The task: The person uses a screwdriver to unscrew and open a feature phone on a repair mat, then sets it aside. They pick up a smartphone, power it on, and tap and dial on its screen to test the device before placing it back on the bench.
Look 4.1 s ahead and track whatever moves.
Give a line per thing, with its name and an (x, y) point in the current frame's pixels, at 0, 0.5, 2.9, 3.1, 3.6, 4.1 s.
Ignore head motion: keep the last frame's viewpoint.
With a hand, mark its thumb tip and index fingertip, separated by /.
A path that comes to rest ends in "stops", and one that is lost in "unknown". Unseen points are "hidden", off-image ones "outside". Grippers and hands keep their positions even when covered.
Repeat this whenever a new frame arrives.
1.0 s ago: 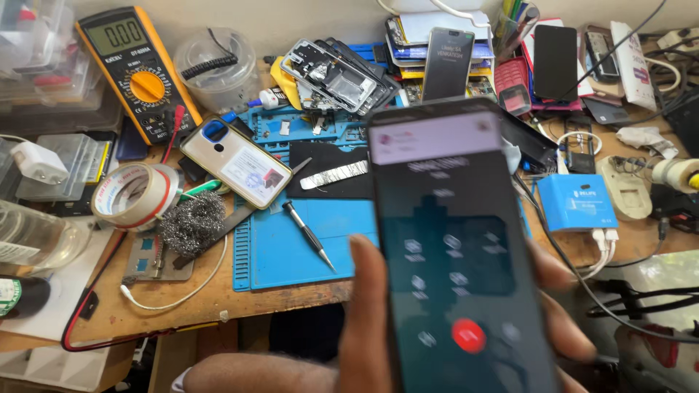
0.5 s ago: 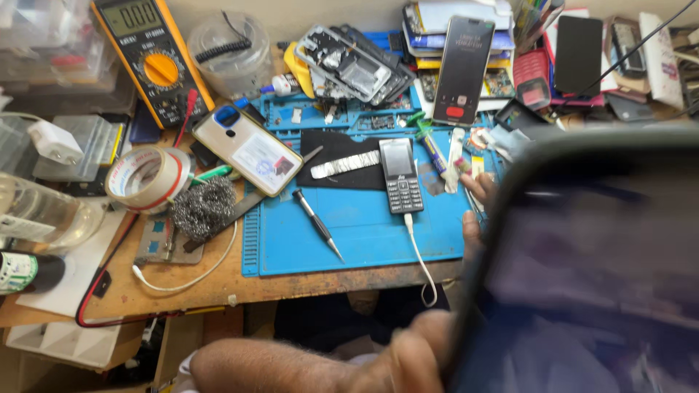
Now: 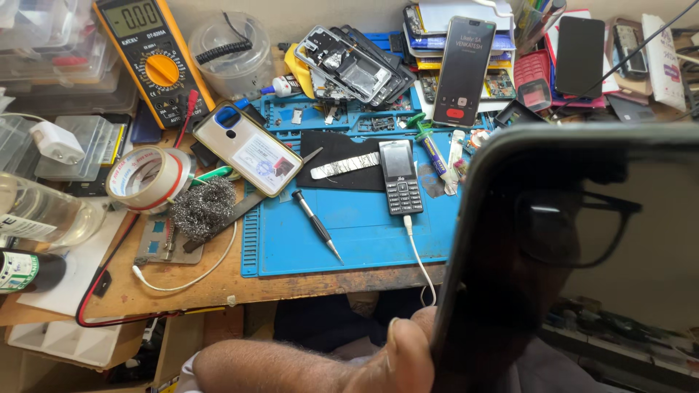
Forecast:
silver-edged smartphone with notched screen: (463, 72) (463, 72) (458, 71) (461, 76) (417, 76) (416, 124)
left hand: (349, 301)/(549, 275) (370, 315)/(536, 293) (464, 44)/(464, 62) (463, 45)/(465, 63) (392, 60)/(413, 59) (425, 160)/(412, 110)

